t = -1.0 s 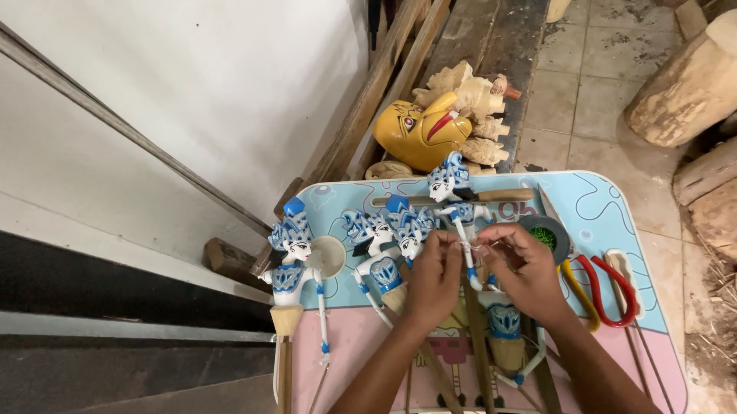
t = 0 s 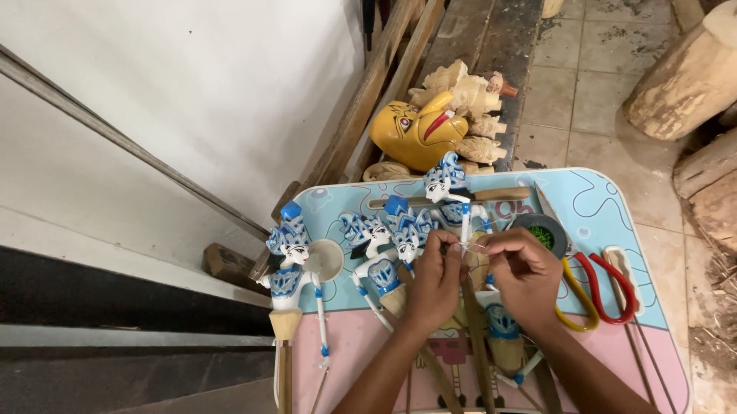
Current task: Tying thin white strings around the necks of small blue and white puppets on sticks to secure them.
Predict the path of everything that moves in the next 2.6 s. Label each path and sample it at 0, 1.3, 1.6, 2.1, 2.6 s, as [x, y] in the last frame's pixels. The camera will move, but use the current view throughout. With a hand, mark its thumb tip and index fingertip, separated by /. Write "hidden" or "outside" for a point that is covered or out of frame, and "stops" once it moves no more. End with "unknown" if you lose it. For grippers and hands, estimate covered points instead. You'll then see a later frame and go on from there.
right hand: [492, 246]/[486, 253] [465, 256]/[465, 241] [465, 249]/[464, 241] stops

